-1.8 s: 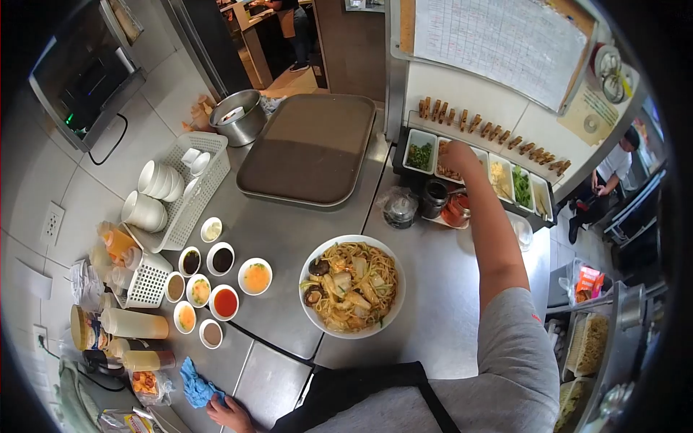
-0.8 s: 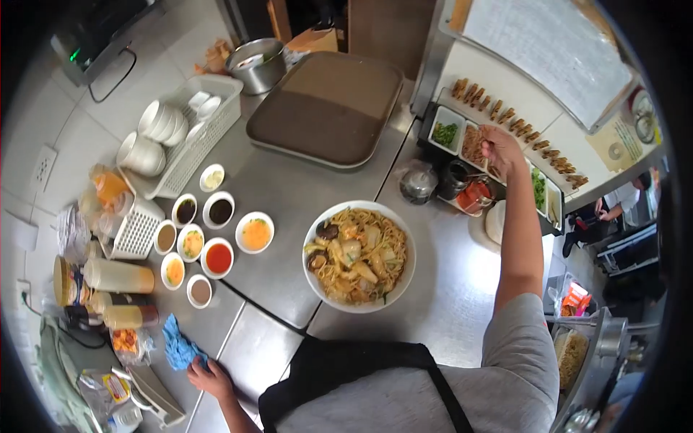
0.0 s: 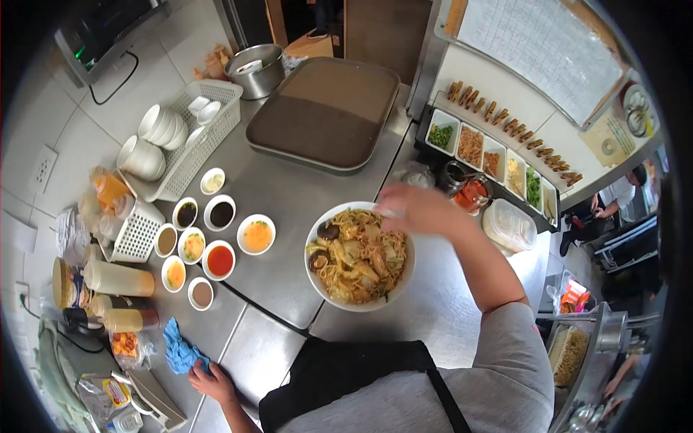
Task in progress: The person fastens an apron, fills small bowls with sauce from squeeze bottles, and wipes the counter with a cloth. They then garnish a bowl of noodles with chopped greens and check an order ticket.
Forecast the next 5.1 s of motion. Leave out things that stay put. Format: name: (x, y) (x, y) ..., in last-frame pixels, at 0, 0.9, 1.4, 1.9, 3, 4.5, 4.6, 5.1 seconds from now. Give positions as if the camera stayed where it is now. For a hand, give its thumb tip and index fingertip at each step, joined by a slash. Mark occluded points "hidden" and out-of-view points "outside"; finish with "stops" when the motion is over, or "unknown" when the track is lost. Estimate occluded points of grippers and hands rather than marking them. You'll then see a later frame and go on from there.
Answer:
blue cloth: (181, 350) (181, 350) (181, 350) (180, 349) (222, 376) (418, 234) (421, 237) (428, 246)
right hand: (391, 218)/(388, 209) (455, 141)/(454, 139) (475, 145)/(471, 142) (421, 230)/(413, 227) (446, 246)/(434, 240) (377, 208)/(380, 198) (387, 213)/(390, 202) (398, 216)/(404, 210)

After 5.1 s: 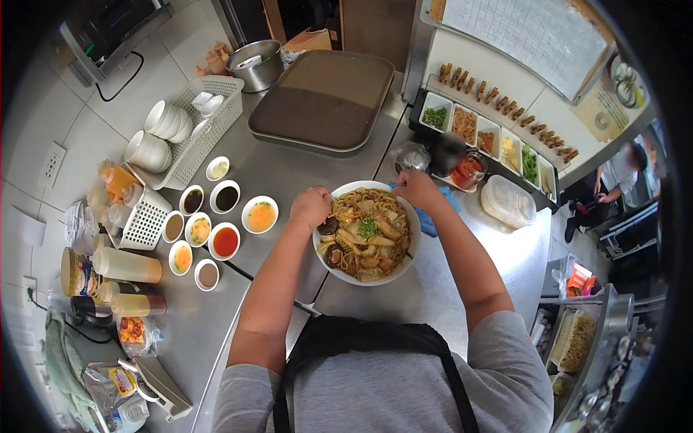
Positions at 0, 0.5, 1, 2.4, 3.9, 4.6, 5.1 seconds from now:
white bowl of noodles: (366, 233) (371, 232) (370, 232) (348, 218) (341, 207) stops
blue cloth: (427, 220) (432, 221) (442, 212) (437, 242) (470, 237) stops
wooden clothespin: (571, 156) (571, 156) (571, 156) (571, 156) (571, 156) (564, 154) (379, 158)
left hand: (329, 197)/(328, 198) (323, 211)/(321, 211) (320, 216)/(320, 219) (335, 265)/(326, 247) (331, 250)/(323, 234) stops
right hand: (395, 191)/(401, 185) (415, 189)/(408, 183) (431, 234)/(421, 229) (438, 260)/(434, 249) (519, 191)/(522, 193) (571, 153)/(572, 151) (387, 144)/(392, 145)

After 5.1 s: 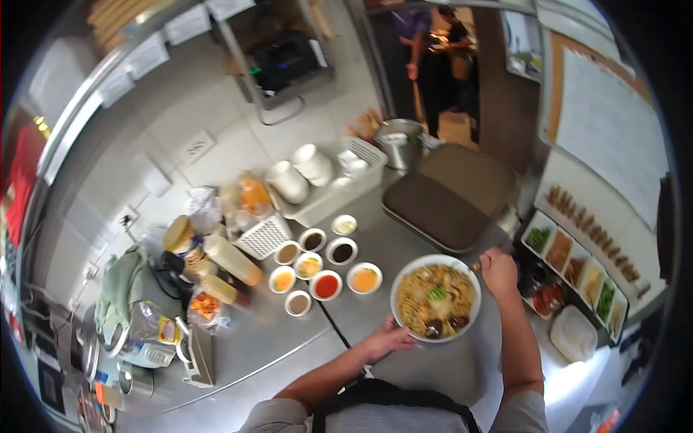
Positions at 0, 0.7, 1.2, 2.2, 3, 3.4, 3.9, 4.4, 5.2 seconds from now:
white bowl of noodles: (435, 299) (438, 298) (439, 300) (445, 250) (453, 203) stops
wooden clothespin: (476, 266) (488, 200) stops
paper order ticket: (230, 5) (230, 5) (230, 5) (230, 5) (191, 25) (417, 224) (422, 299) (426, 301) (332, 154)
left hand: (408, 326)/(405, 313) (409, 328)/(406, 312) (408, 327)/(404, 310) (399, 265)/(394, 254) (191, 27)/(192, 30) (402, 243)/(408, 238) (415, 314)/(416, 299) (416, 318)/(417, 299) (311, 177)/(321, 154)
right hand: (485, 257)/(489, 258) (488, 287)/(482, 293) (457, 329)/(460, 316) (465, 265)/(461, 262) (483, 245)/(478, 246) (442, 280)/(449, 264) (432, 308)/(432, 294) (446, 308)/(443, 306) (474, 315)/(474, 303)

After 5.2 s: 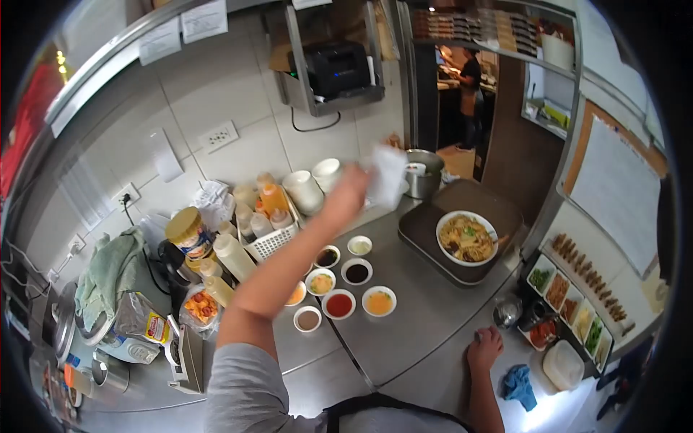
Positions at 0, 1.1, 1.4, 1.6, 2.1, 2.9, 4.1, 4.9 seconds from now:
paper order ticket: (387, 176) (263, 6) (262, 16) stops
piece of pizza-like pastry: (201, 306) (201, 306) (201, 306) (201, 306) (201, 306) (207, 301) (202, 292) (256, 418)
left hand: (358, 195)/(374, 174) (263, 17)/(238, 21) (299, 84)/(292, 97) (286, 183)/(282, 184) (176, 279)/(173, 276) (210, 317)/(196, 290) (204, 299)/(198, 297) (242, 425)/(235, 413)

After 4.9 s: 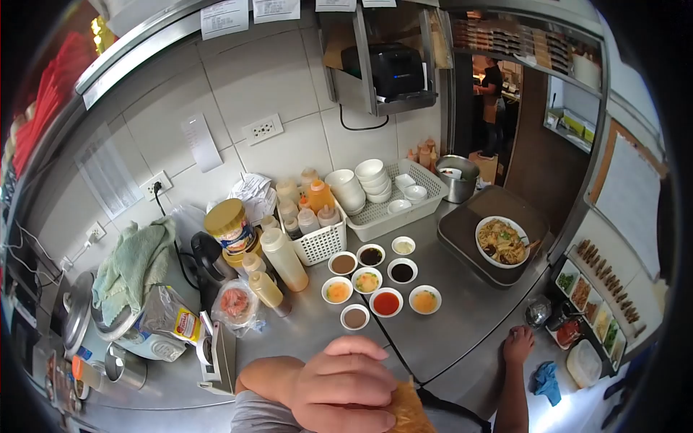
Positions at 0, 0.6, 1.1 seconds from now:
piece of pizza-like pastry: (409, 409) (457, 394) (428, 399)
left hand: (390, 422)/(387, 410) outside (397, 413)/(400, 409)

